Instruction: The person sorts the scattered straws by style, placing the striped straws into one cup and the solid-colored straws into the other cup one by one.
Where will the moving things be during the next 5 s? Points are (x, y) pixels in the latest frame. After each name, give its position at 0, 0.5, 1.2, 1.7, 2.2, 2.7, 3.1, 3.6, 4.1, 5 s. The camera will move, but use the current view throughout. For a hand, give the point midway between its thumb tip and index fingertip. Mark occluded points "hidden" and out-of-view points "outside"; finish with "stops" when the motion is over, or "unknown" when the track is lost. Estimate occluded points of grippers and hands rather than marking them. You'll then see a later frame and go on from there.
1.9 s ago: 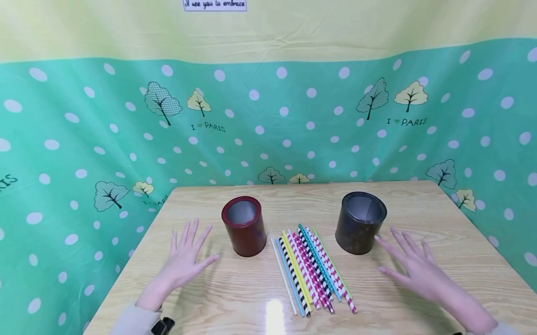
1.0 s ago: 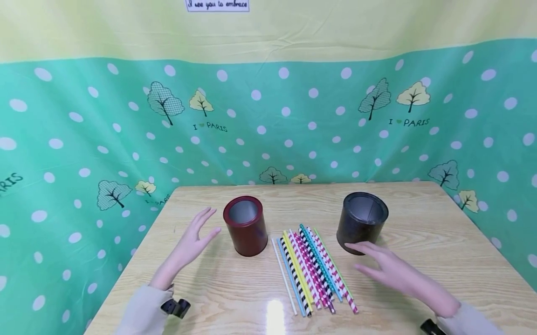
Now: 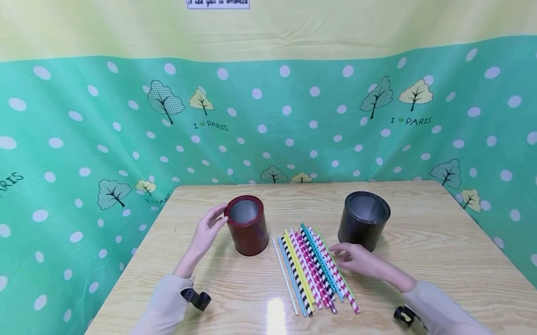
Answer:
solid green straw: (333, 260) (333, 260) (336, 263) (336, 264) (336, 262) (327, 251) (311, 238) (296, 223) (288, 206) (281, 193)
right hand: (331, 260) (329, 261) (327, 261) (328, 261) (329, 260) (321, 248) (308, 237) (295, 223) (285, 211) (278, 195)

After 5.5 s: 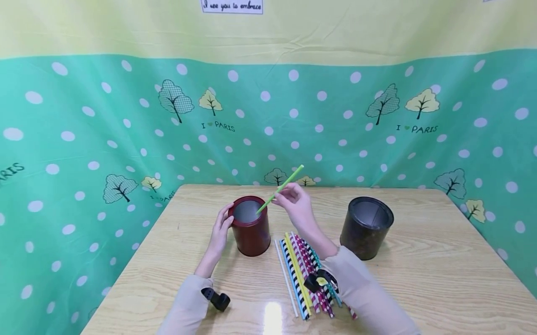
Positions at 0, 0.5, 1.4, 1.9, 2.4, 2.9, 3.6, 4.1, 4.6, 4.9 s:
solid green straw: (280, 189) (265, 207) (258, 215) stops
pink and white striped straw: (338, 280) (338, 280) (338, 280) (338, 280) (338, 280) (338, 280) (349, 278) stops
right hand: (274, 193) (272, 193) (295, 219) (305, 234) (310, 245) (314, 252) (317, 256) stops

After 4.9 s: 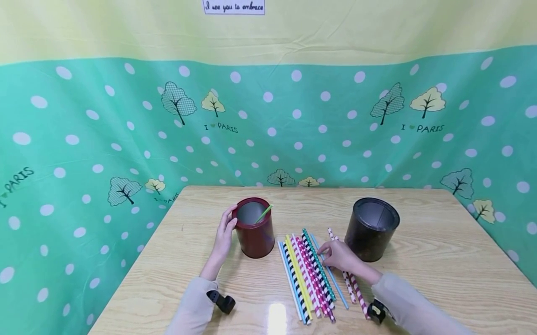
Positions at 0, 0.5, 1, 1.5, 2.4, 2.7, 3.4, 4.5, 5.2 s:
solid light blue straw: (330, 271) (330, 268) (328, 264) (322, 256) (298, 223) (295, 213) (289, 196) (273, 205) (262, 217)
right hand: (319, 260) (320, 257) (320, 251) (316, 243) (297, 216) (297, 207) (289, 193) (276, 198) (287, 218)

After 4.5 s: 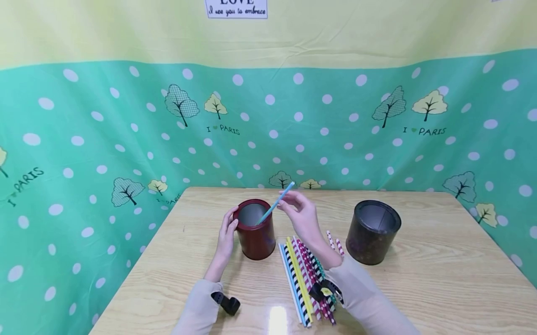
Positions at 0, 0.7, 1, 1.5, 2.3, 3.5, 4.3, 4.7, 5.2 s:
solid light blue straw: (274, 207) (263, 218) stops
solid white straw: (306, 274) (306, 274) (306, 274) (306, 274) (306, 274) (306, 272) (308, 272) (309, 262) (304, 245)
teal patterned straw: (320, 268) (320, 268) (320, 268) (320, 268) (321, 267) (332, 265) stops
magenta polka dot straw: (313, 277) (313, 277) (313, 277) (313, 277) (313, 277) (320, 277) (325, 276) stops
black and white striped straw: (317, 271) (317, 271) (317, 271) (317, 271) (318, 272) (330, 272) stops
right hand: (276, 199) (288, 219) (290, 229) (293, 243) (297, 256) (298, 263) (298, 264) (302, 254) (301, 235)

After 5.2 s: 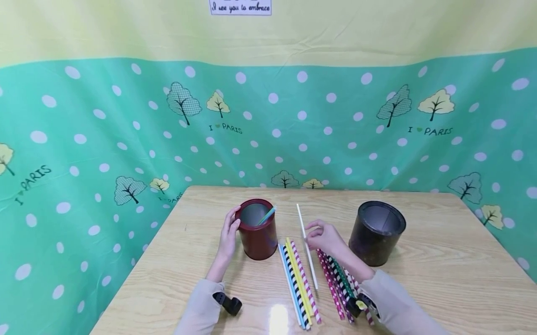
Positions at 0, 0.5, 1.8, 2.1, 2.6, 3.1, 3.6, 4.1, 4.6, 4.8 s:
solid white straw: (307, 246) (300, 234) (296, 199) (294, 196) (287, 198) (270, 214) (265, 218) stops
right hand: (304, 236) (298, 227) (294, 197) (291, 196) (284, 198) (280, 199) (288, 213) (289, 231) (287, 247) (288, 252)

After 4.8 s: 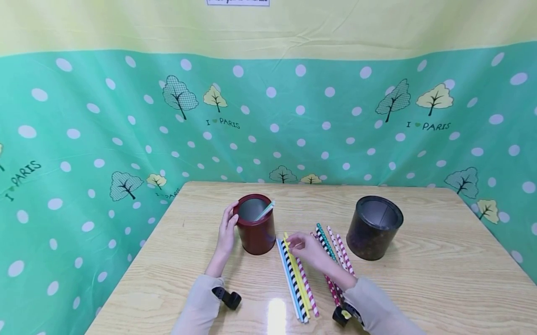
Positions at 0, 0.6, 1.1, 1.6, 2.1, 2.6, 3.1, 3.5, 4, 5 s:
solid yellow straw: (295, 277) (295, 277) (295, 277) (295, 277) (297, 277) (301, 277) (302, 278) (304, 275) (302, 264) (295, 230)
solid yellow straw: (298, 271) (299, 271) (302, 268) (306, 263) (312, 266) stops
pink and white striped straw: (304, 276) (304, 276) (313, 274) (322, 271) stops
right hand: (286, 247) (287, 259) (290, 261) (291, 262) (290, 267) (291, 269) (292, 271) (295, 267) (297, 254) (293, 226)

